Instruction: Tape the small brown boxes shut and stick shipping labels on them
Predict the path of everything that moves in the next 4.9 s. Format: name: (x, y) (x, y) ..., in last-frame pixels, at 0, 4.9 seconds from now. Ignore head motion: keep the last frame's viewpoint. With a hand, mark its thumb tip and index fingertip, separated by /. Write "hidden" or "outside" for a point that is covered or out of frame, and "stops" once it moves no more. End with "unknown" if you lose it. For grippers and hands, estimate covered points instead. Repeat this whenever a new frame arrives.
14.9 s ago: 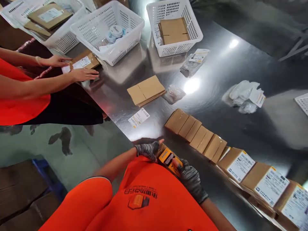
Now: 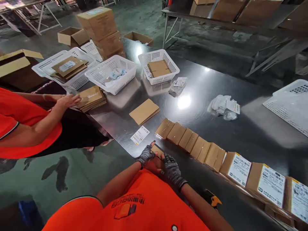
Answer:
yellow tape dispenser: (212, 199) (183, 191)
small brown cardboard box: (157, 153) (166, 171)
left hand: (157, 152)/(157, 143) (159, 179)/(161, 162)
right hand: (158, 168)/(159, 156) (187, 204)/(184, 190)

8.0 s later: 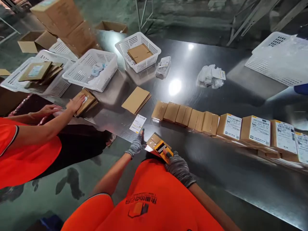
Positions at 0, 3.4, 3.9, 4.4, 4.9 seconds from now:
yellow tape dispenser: (164, 151) (202, 149) stops
small brown cardboard box: (154, 142) (174, 135) (146, 111) (153, 111) (150, 111)
left hand: (153, 145)/(152, 132) (173, 124)/(170, 115) (149, 99)/(148, 100) (157, 104)/(156, 100) (157, 108)/(157, 102)

